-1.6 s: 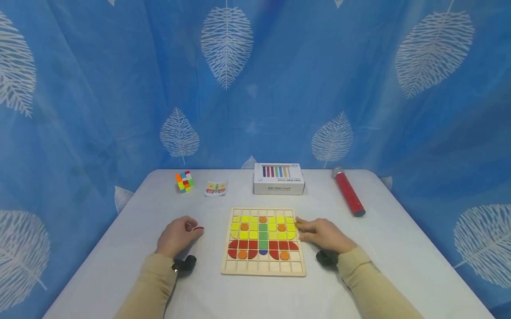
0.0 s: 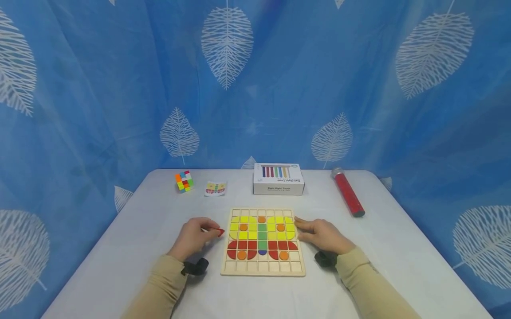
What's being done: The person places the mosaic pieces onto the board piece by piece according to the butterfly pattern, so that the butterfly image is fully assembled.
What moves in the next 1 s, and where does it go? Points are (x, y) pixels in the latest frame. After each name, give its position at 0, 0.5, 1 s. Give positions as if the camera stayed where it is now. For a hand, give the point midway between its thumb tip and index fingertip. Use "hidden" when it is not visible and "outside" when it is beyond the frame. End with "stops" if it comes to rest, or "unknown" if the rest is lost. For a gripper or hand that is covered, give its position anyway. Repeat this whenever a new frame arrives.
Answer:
red quarter-circle mosaic piece: (220, 231) (285, 248) (296, 258)
left hand: (221, 234) (288, 250) (298, 262)

